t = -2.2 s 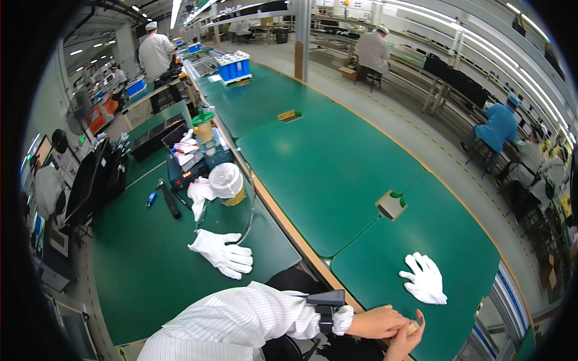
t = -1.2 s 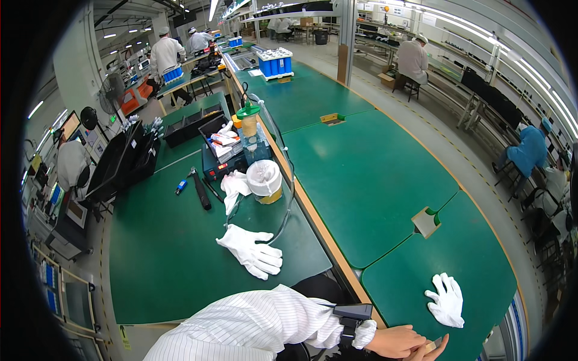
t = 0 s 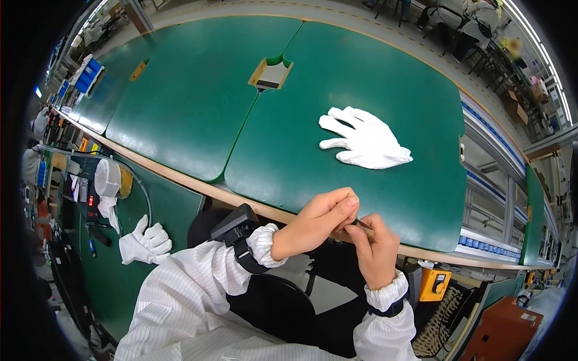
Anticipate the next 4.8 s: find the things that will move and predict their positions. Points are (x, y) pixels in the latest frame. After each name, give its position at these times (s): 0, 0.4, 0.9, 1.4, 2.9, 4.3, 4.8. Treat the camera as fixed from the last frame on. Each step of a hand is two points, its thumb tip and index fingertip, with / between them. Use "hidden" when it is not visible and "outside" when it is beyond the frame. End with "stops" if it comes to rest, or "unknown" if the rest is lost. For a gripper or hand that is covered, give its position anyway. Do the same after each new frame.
white cotton glove: (366, 140) (366, 140) (366, 140) (366, 140) (288, 286) (212, 288) hidden
small blade with tape-wrapped handle: (363, 225) (364, 230) (417, 240) (453, 245) (405, 303) (405, 292) (400, 289)
left hand: (355, 198)/(343, 220) (357, 207)/(346, 224) (344, 189)/(331, 196) (355, 162)/(347, 154) (279, 282)/(292, 280) (184, 286)/(187, 265) unknown
right hand: (344, 228)/(358, 228) (344, 226)/(367, 234) (388, 210)/(397, 219) (474, 231)/(465, 233) (404, 295)/(400, 295) (402, 289)/(398, 286) (399, 287)/(395, 283)

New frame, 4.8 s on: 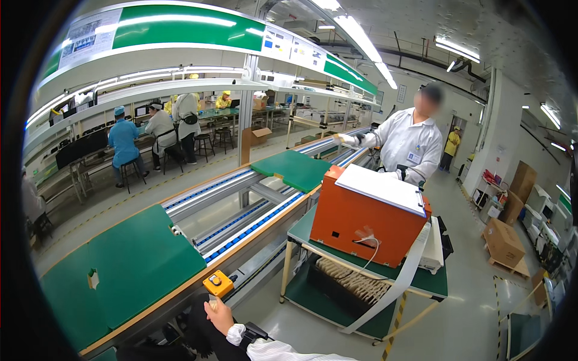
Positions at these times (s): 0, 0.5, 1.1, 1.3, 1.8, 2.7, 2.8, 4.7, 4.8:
small blade with tape-wrapped handle: (213, 303) (212, 297) (211, 288) (190, 284) (143, 269) hidden hidden hidden hidden
right hand: (206, 303)/(209, 304) (208, 301)/(210, 306) (204, 287)/(209, 294) (186, 299)/(191, 304) (142, 270)/(142, 278) (159, 260)/(159, 268) (157, 260)/(157, 268) (157, 255)/(153, 257) (160, 256)/(155, 260)

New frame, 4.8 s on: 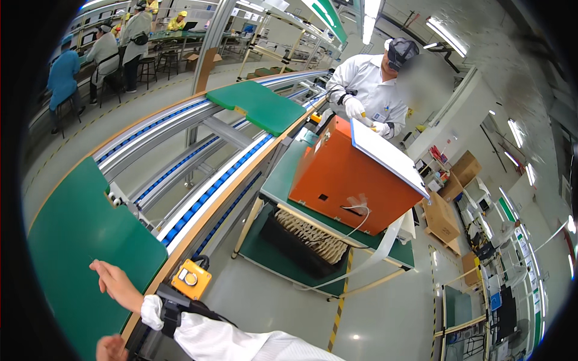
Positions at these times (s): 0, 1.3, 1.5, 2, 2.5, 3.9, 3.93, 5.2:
small blade with tape-wrapped handle: hidden (103, 335) (107, 336) (110, 332) hidden (111, 338) stops
left hand: (102, 349)/(113, 338) (90, 339)/(103, 347) (93, 338)/(105, 345) (96, 333)/(110, 339) (79, 325)/(88, 329) (96, 339)/(108, 347) (97, 339)/(109, 347) (100, 341)/(113, 352)
right hand: (99, 262)/(93, 265) (115, 360)/(105, 336) (116, 358)/(108, 337) (114, 349)/(112, 331) (105, 307)/(107, 302) (117, 354)/(109, 337) stops

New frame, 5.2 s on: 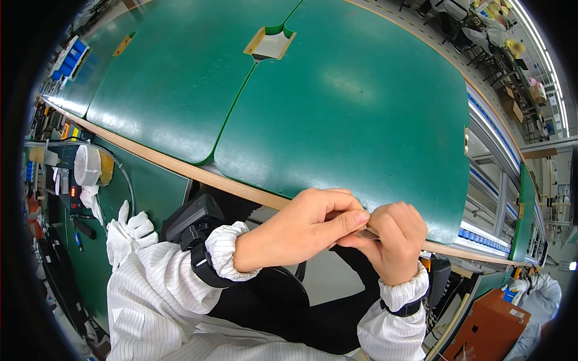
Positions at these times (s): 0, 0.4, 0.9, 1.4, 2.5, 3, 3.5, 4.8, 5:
small blade with tape-wrapped handle: (370, 234) (369, 237) (371, 239) (373, 240) (377, 233) (374, 234) (375, 234) (441, 201) (434, 213)
right hand: (340, 238)/(373, 229) (342, 239)/(373, 230) (342, 238)/(373, 230) (346, 238)/(372, 230) (338, 244)/(371, 235) (338, 247)/(368, 236) (339, 250)/(368, 237) (435, 193)/(421, 205) (453, 191)/(432, 202)

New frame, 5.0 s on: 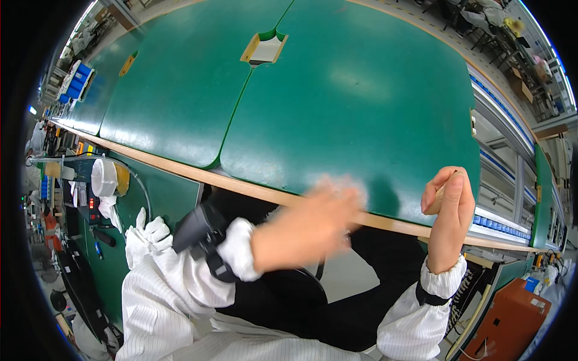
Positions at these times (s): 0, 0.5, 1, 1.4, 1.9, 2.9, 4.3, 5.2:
small blade with tape-wrapped handle: (438, 198) (445, 194) (395, 213) (374, 226) (366, 223) (369, 221) (371, 223) (374, 223)
left hand: (340, 239)/(343, 218) (353, 258)/(359, 246) (342, 173)/(340, 190) (331, 199)/(329, 201) (336, 211)/(339, 213) unknown
right hand: (456, 172)/(436, 187) (471, 171)/(444, 179) (408, 184)/(392, 190) (376, 200)/(363, 210) (344, 229)/(347, 224) (343, 229)/(364, 227) (346, 229)/(371, 231) (349, 228)/(373, 230)

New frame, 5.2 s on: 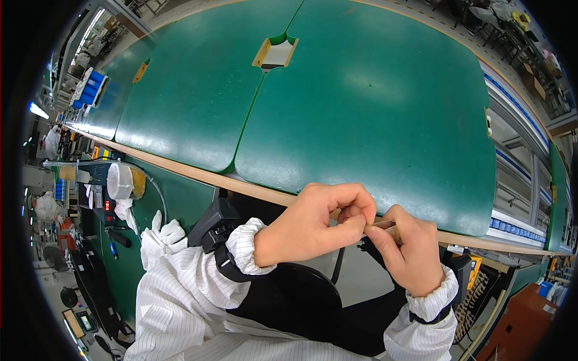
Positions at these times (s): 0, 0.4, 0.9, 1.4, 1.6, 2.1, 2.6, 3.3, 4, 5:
small blade with tape-wrapped handle: (389, 227) (391, 226) (392, 225) (391, 227) (389, 226) (389, 226) (389, 227) (428, 206) (431, 208) (405, 210)
left hand: (362, 224)/(363, 223) (363, 221)/(365, 223) (364, 219)/(366, 221) (364, 220)/(366, 222) (363, 220)/(365, 223) (363, 223)/(364, 223) (362, 222)/(364, 225) (358, 193)/(352, 193) (337, 149)/(330, 187) (366, 189)/(353, 211)
right hand: (363, 232)/(388, 235) (366, 228)/(389, 232) (368, 227)/(391, 230) (368, 228)/(391, 232) (367, 229)/(391, 233) (367, 229)/(390, 232) (367, 230)/(390, 233) (401, 210)/(412, 210) (438, 183)/(430, 188) (392, 206)/(389, 209)

